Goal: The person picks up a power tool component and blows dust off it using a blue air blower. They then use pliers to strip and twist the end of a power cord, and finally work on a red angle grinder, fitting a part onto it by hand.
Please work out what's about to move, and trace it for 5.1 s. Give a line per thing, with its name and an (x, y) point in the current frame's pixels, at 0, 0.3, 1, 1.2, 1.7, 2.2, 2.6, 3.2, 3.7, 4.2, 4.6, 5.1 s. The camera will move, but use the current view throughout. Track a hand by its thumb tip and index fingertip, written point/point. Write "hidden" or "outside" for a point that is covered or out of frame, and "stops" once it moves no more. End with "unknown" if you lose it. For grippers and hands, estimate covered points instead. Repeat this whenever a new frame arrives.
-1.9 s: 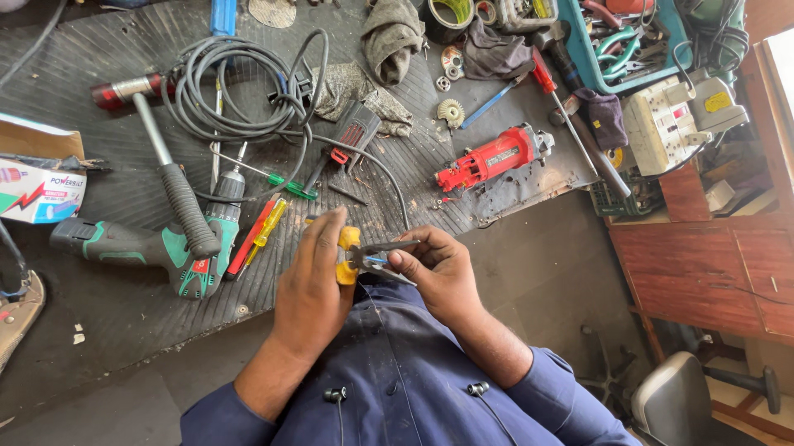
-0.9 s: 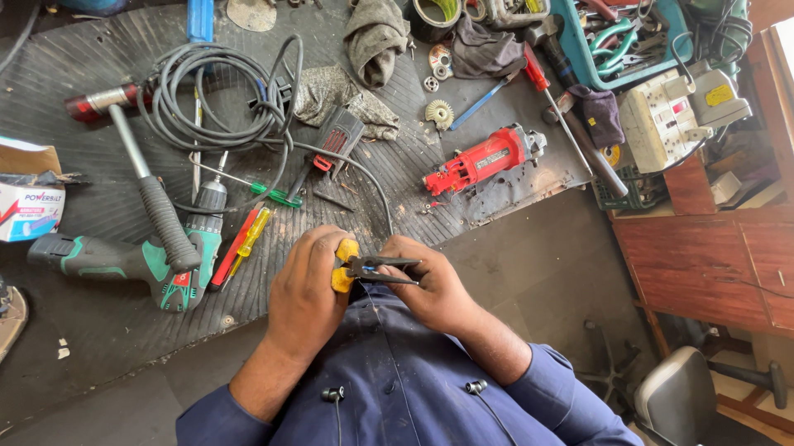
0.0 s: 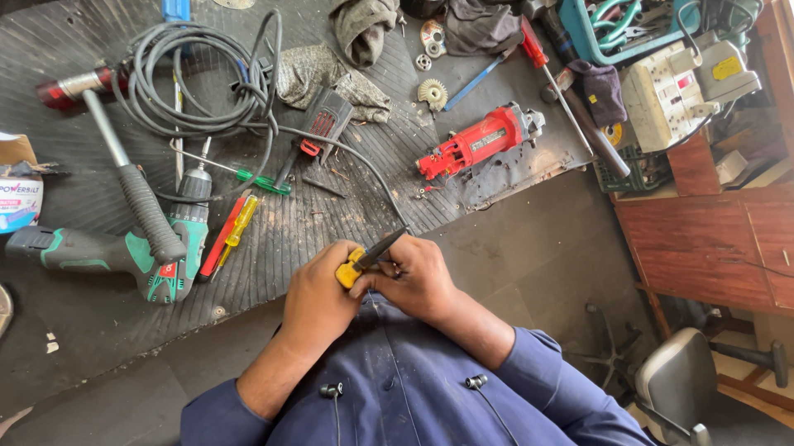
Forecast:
yellow-handled long-nose pliers: (359, 263) (325, 238) (304, 230) stops
coiled grey power cord: (232, 114) (237, 120) (232, 96) (232, 92) (268, 73) (316, 54) (337, 72) (318, 79) (309, 72) (327, 65) (316, 74) (324, 73)
left hand: (369, 275)/(357, 254) (366, 240)/(347, 238) (412, 242)/(412, 219) (404, 233)/(403, 230) (457, 225)/(444, 222) (487, 194)/(469, 195) (511, 208)/(498, 212) (502, 195)/(487, 215) (498, 174)/(483, 174) (499, 184)/(488, 201) (500, 193)/(487, 203) (494, 189)/(483, 194)
right hand: (353, 288)/(370, 261) (355, 251)/(398, 259) (413, 233)/(422, 221) (427, 233)/(430, 223) (471, 227)/(473, 223) (517, 182)/(512, 165) (524, 192)/(528, 181) (512, 189)/(524, 176) (493, 154)/(493, 171) (516, 170)/(517, 157) (504, 184)/(512, 175) (515, 174)/(513, 166)

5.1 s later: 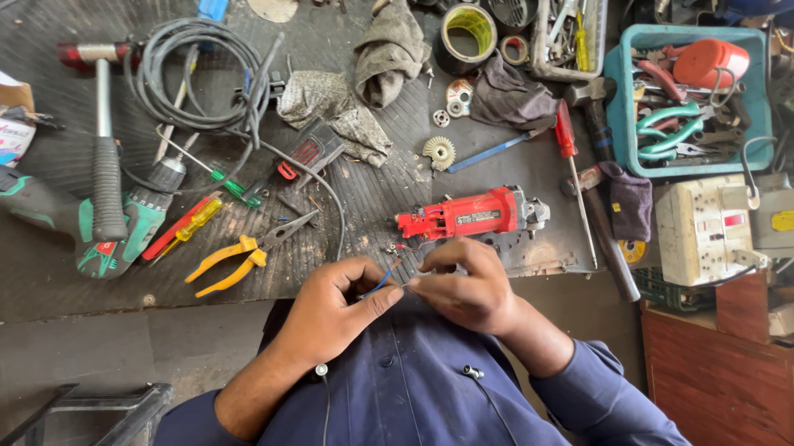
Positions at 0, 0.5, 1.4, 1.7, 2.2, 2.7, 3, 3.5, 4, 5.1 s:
coiled grey power cord: (226, 121) (229, 125) (226, 123) (226, 124) (224, 128) (228, 129) (228, 131) (224, 130) (227, 132) (169, 113)
left hand: (398, 295)/(391, 295) (403, 306)/(391, 314) (391, 295)/(389, 284) (399, 313)/(396, 299) (395, 297)/(387, 291) (395, 303)/(389, 298) (405, 317)/(399, 326) (399, 304)/(392, 299) (401, 322)/(395, 315) (224, 313)/(226, 271)
right hand: (419, 290)/(420, 279) (409, 293)/(413, 283) (429, 302)/(443, 262) (418, 294)/(411, 289) (410, 286)/(421, 286) (422, 303)/(413, 296) (414, 307)/(422, 292) (422, 274)/(433, 298) (427, 310)/(416, 304) (315, 186)/(270, 121)

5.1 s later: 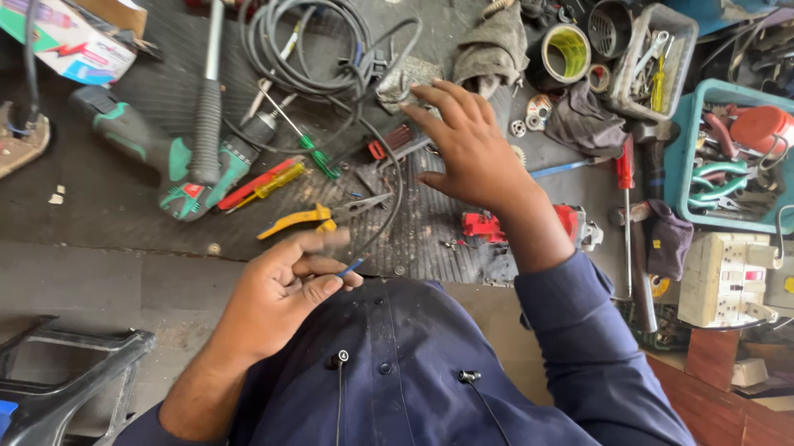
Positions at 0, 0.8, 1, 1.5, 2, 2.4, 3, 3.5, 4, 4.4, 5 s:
coiled grey power cord: (329, 84) (263, 75) (261, 77) (266, 84) (273, 82) (299, 82) (374, 86) (394, 100) stops
black grinder rear cover with red switch: (399, 141) (421, 322) (395, 334) (385, 337) (390, 329) (410, 327) (490, 313) (516, 297) (529, 287) (522, 285) (511, 280)
left hand: (336, 281)/(342, 242) (273, 259)/(277, 239) (290, 288)/(297, 269) (285, 299)/(291, 283) (295, 300)/(298, 284) (336, 297)/(336, 283) (411, 293)/(413, 261) (463, 290)/(467, 274) (446, 274)/(443, 263) (462, 278)/(461, 245) (473, 276)/(493, 207)
right hand: (425, 177)/(412, 110) (385, 350)/(397, 292) (352, 360)/(370, 298) (336, 361)/(351, 298) (348, 346)/(357, 286) (379, 345)/(380, 287) (477, 332)/(468, 276) (504, 315)/(499, 267) (515, 308)/(507, 260) (506, 308)/(497, 261) (494, 305)/(485, 259)

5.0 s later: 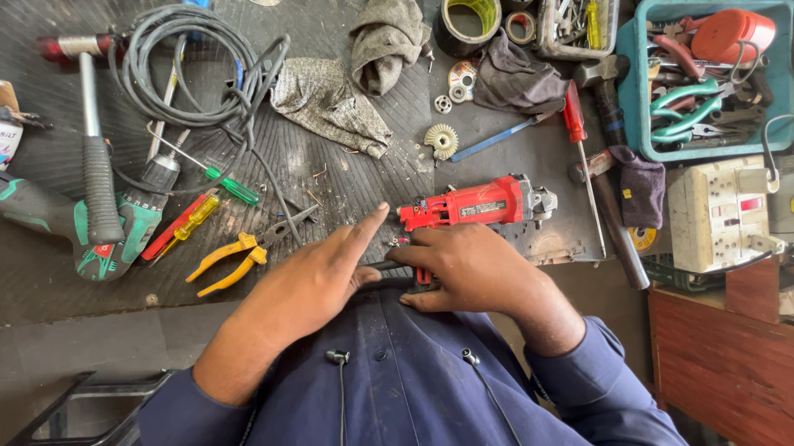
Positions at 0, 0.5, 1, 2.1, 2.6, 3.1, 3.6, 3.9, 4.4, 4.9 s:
coiled grey power cord: (221, 114) (219, 108) (221, 112) (212, 101) (209, 86) (207, 102) (205, 108) (208, 108) (216, 115) (231, 119)
black grinder rear cover with red switch: (424, 276) (407, 259) (355, 276) (285, 251) stops
red angle grinder body: (475, 207) (475, 207) (475, 207) (470, 208) (471, 232) (471, 257) (470, 239) (460, 226) (462, 225) (478, 221)
left hand: (380, 281)/(379, 202) (371, 278)/(368, 210) (357, 311)/(359, 232) (355, 187)/(355, 178) (327, 200)/(336, 196) (358, 234)/(359, 229) (359, 250)/(356, 243) (382, 267)/(385, 248) (381, 252)/(392, 237) (380, 252)/(384, 237)
right hand: (412, 306)/(397, 257) (416, 283)/(414, 201) (425, 261)/(427, 247) (472, 207)/(496, 165) (487, 251)/(494, 219) (488, 276)/(480, 235) (491, 251)/(478, 219) (476, 241)/(461, 213) (473, 255)/(458, 211) (437, 251)/(438, 240)

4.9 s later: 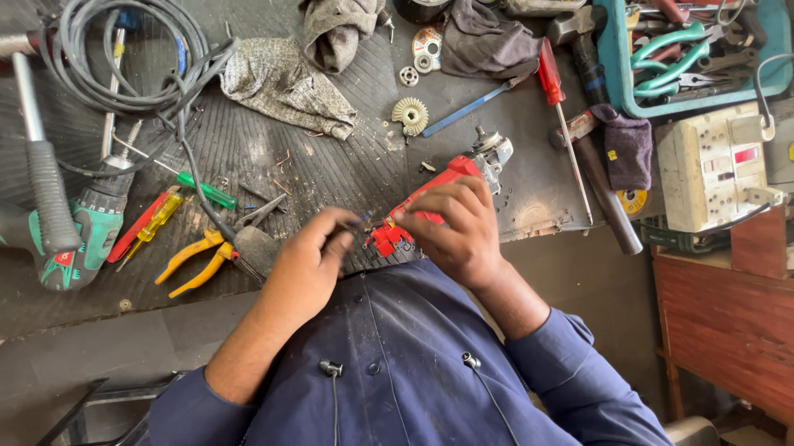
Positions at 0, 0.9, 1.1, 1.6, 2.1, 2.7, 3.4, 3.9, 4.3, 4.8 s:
coiled grey power cord: (156, 99) (121, 98) (107, 101) (42, 103) (40, 126) (47, 136) (78, 106) (138, 99) (137, 104) (128, 108)
black grinder rear cover with red switch: (256, 251) (283, 233) (263, 180) (254, 154) stops
left hand: (345, 232)/(349, 217) (319, 272)/(322, 268) (292, 224)/(291, 220) (223, 241)/(233, 224) (229, 292)/(229, 278) (257, 300)/(248, 293) (314, 256)/(332, 249) (358, 234)/(356, 221) (340, 239)/(331, 231) (342, 253)/(342, 256)
right hand: (403, 225)/(399, 214) (350, 234)/(354, 211) (346, 232)/(359, 219) (326, 236)/(329, 230) (301, 275)/(304, 261) (304, 292)/(310, 273) (348, 249)/(376, 214) (377, 228)/(374, 203) (358, 225)/(355, 216) (347, 244)/(355, 239)

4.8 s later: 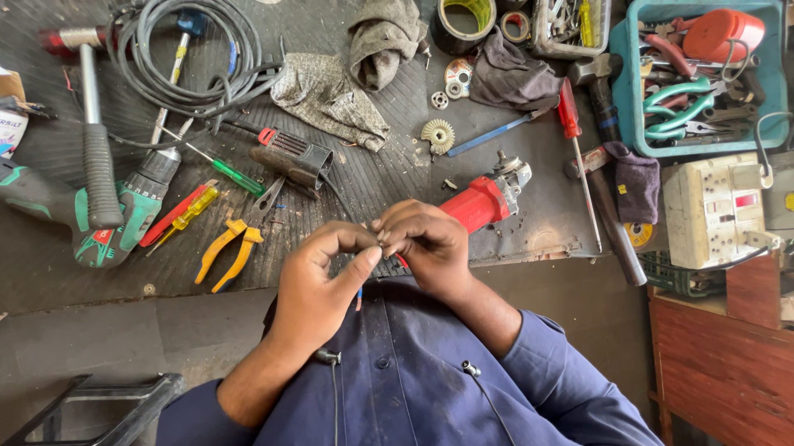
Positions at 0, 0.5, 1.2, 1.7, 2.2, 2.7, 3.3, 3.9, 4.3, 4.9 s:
coiled grey power cord: (208, 99) (201, 91) (211, 89) (211, 91) (210, 97) (213, 106) (212, 102) (242, 100) (241, 95) (332, 177)
red angle grinder body: (469, 208) (469, 208) (469, 208) (469, 208) (469, 208) (469, 208) (469, 208) (456, 220) (456, 224) (460, 231)
left hand: (377, 251)/(376, 254) (369, 261)/(363, 251) (367, 251)/(372, 249) (373, 263)/(369, 248) (376, 265)/(369, 256) (386, 287)/(384, 275) (400, 300)/(403, 294) (414, 260)/(407, 246) (405, 246)/(403, 233) (396, 237)/(391, 229)
right hand: (381, 243)/(389, 239) (369, 249)/(385, 239) (373, 246)/(387, 236) (380, 257)/(389, 237) (394, 254)/(390, 247) (401, 282)/(400, 263) (419, 290)/(417, 298) (418, 271)/(424, 268) (414, 265)/(418, 260) (407, 267)/(407, 264)

